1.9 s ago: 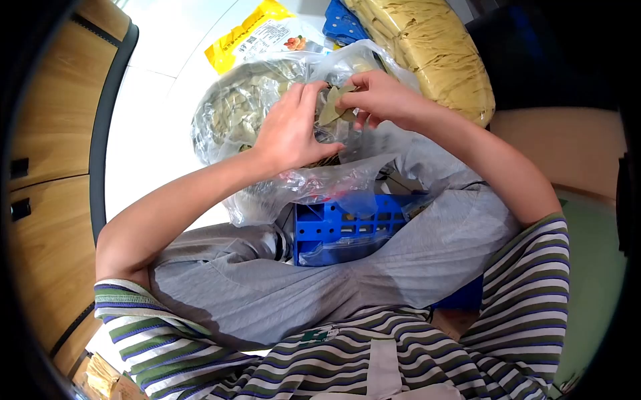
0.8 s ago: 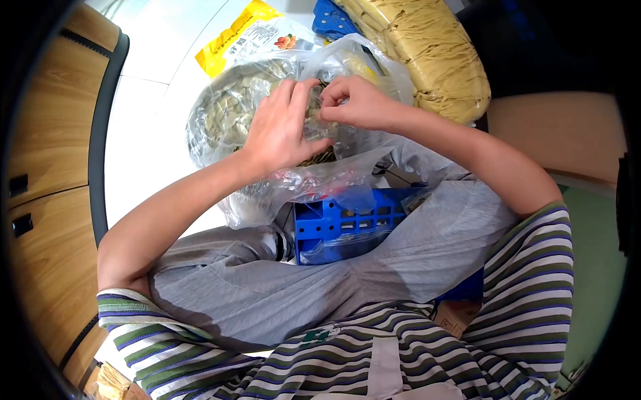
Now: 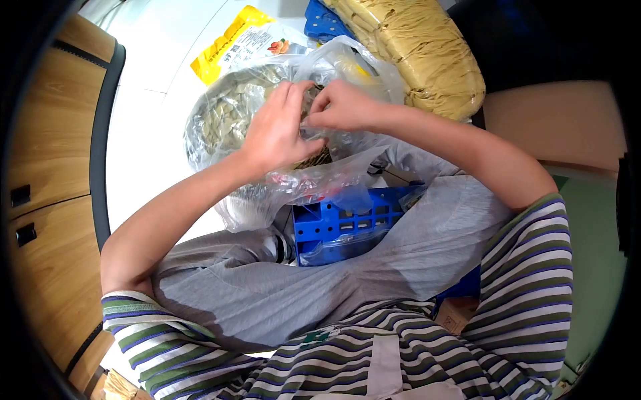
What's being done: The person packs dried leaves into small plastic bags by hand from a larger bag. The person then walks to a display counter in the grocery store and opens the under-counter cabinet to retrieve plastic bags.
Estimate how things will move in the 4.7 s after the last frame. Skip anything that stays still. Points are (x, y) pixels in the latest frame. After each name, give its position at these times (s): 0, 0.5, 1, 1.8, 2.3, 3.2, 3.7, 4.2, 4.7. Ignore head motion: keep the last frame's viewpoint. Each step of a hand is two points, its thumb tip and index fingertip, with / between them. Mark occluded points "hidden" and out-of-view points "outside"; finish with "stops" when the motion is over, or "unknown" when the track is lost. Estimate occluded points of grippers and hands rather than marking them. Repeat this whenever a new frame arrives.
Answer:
small clear plastic bag with blue and white label: (306, 116) (291, 105) (274, 99) (304, 122) (317, 122) (319, 119) (322, 123) (316, 122) (315, 120)
bunch of dried bay leaves: hidden hidden hidden (338, 110) (323, 115) (322, 120) (326, 124) hidden hidden
left hand: (317, 139)/(309, 86) (299, 117)/(279, 70) (284, 114)/(259, 70) (302, 142)/(296, 93) (319, 143)/(312, 90) (324, 143)/(318, 89) (329, 147)/(322, 91) (324, 144)/(322, 91) (323, 142)/(318, 88)
right hand: (311, 123)/(316, 124) (321, 86)/(325, 89) (285, 167)/(284, 159) (352, 117)/(355, 118) (328, 115)/(341, 119) (340, 124)/(352, 129) (329, 118)/(346, 125) (326, 129)/(336, 131) (325, 127)/(333, 127)

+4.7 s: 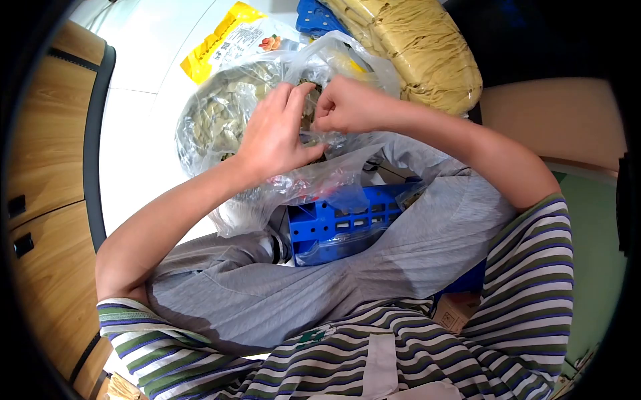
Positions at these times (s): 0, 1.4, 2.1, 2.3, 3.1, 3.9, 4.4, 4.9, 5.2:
small clear plastic bag with blue and white label: (307, 120) (298, 105) (280, 103) (282, 103) (258, 113) (246, 114) (255, 127) (259, 132) (262, 126)
left hand: (316, 143)/(310, 87) (275, 72)/(277, 61) (263, 72)/(271, 82) (256, 70)/(266, 76) (228, 81)/(240, 74) (200, 100)/(215, 92) (219, 109)/(231, 105) (226, 112)/(239, 105) (235, 97)/(249, 91)
right hand: (318, 128)/(326, 127) (330, 62)/(327, 71) (329, 82)/(325, 79) (330, 81)/(317, 76) (291, 90)/(259, 79) (288, 84)/(272, 72) (291, 113)/(246, 95) (301, 123)/(256, 103) (305, 119)/(259, 101)

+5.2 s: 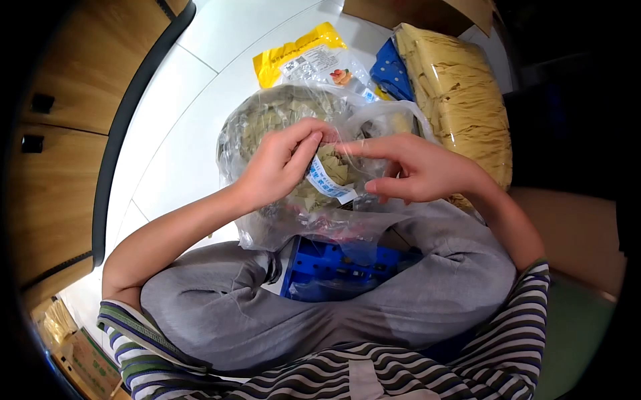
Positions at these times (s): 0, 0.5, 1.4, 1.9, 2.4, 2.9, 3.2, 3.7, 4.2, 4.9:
small clear plastic bag with blue and white label: (330, 174) (326, 146) (310, 220) (305, 200) (307, 194) (325, 194) (326, 188) (326, 180) (321, 174) (312, 175)
bunch of dried bay leaves: hidden hidden hidden hidden (357, 173) (345, 187) (345, 188) (338, 180) (329, 174) (317, 176)
left hand: (316, 135)/(329, 134) (333, 171)/(306, 111) (300, 242)/(310, 194) (302, 226)/(297, 180) (307, 222)/(298, 170) (320, 219)/(318, 163) (321, 214)/(320, 157) (321, 203)/(318, 146) (323, 198)/(317, 138) (313, 198)/(304, 140)
right hand: (372, 186)/(338, 150) (365, 138)/(356, 129) (348, 184)/(341, 181) (345, 179)/(345, 177) (364, 172)/(368, 170) (355, 182)/(355, 184) (357, 189)/(358, 187) (351, 179)/(353, 179) (341, 176)/(343, 176) (334, 181)/(336, 181)

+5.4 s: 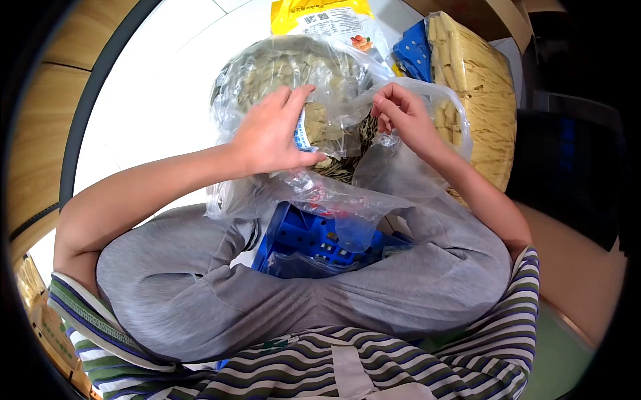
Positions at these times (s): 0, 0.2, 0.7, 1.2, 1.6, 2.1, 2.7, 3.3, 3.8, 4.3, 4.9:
small clear plastic bag with blue and white label: (320, 125) (308, 138) (305, 141) (321, 148) (336, 143) (339, 139) (338, 139) (339, 134) (344, 139) (345, 142) (340, 137)
bunch of dried bay leaves: hidden hidden hidden (371, 156) (358, 144) (353, 139) (367, 137) (391, 135) (352, 139) hidden hidden
left hand: (315, 153)/(309, 87) (302, 164)/(303, 100) (298, 167)/(301, 103) (309, 170)/(320, 109) (328, 167)/(336, 104) (332, 164)/(339, 100) (331, 166)/(337, 99) (338, 164)/(332, 93) (340, 169)/(345, 99) (342, 171)/(350, 101) (334, 166)/(336, 98)
right hand: (370, 104)/(368, 113) (361, 141)/(359, 139) (356, 143)/(356, 138) (384, 157)/(392, 159) (369, 140)/(367, 142) (364, 138)/(365, 141) (384, 133)/(391, 144) (409, 132)/(419, 142) (365, 143)/(376, 149) (358, 151)/(364, 151) (372, 123)/(367, 121)

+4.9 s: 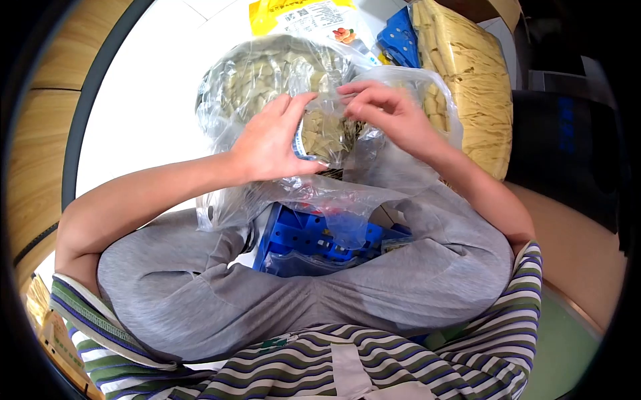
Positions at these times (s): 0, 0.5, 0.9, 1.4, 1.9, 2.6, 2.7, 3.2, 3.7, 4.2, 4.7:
small clear plastic bag with blue and white label: (319, 133) (324, 142) (318, 142) (316, 143) (289, 128) (291, 129) (291, 129) (301, 135) (315, 136) stops
bunch of dried bay leaves: hidden hidden hidden hidden hidden hidden hidden (369, 138) (363, 143) (368, 114) (370, 103)
left hand: (316, 163)/(312, 94) (321, 170)/(327, 99) (313, 172)/(319, 102) (312, 170)/(319, 101) (290, 157)/(278, 92) unknown
right hand: (348, 116)/(345, 114) (332, 144)/(339, 143) (331, 136)/(339, 140) (327, 150)/(339, 160) (340, 152)/(334, 145) (332, 158)/(330, 156) (331, 157)/(330, 153) (377, 122)/(384, 125) (360, 128)/(373, 130) (379, 97)/(381, 102) (389, 91)/(385, 92)

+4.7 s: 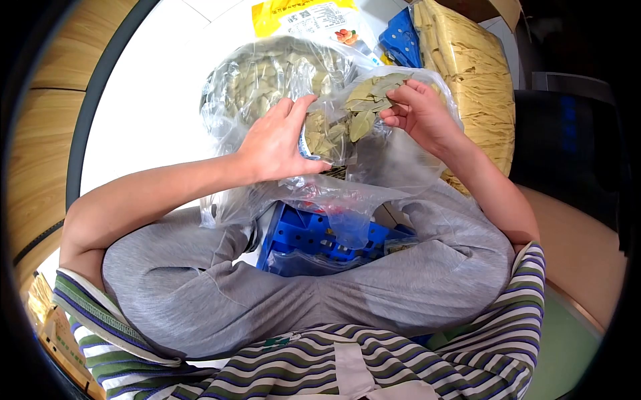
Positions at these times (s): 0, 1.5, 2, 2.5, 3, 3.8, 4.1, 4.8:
small clear plastic bag with blue and white label: (322, 135) (325, 132) (326, 133) (355, 106) (427, 323) (401, 224) (372, 138) (359, 116)
bunch of dried bay leaves: (371, 102) (336, 126) (331, 130) hidden hidden hidden hidden hidden
left hand: (321, 163)/(309, 97) (320, 160)/(320, 95) (323, 160)/(322, 94) (338, 144)/(364, 49) (396, 322)/(486, 269) (400, 245)/(410, 125) (385, 191)/(351, 58) (373, 173)/(344, 34)
right hand: (389, 90)/(385, 91) (352, 127)/(357, 133) (345, 143)/(347, 143) (373, 143)/(386, 136) (436, 354)/(446, 319) (436, 252)/(435, 229) (420, 152)/(412, 132) (394, 119)/(393, 106)

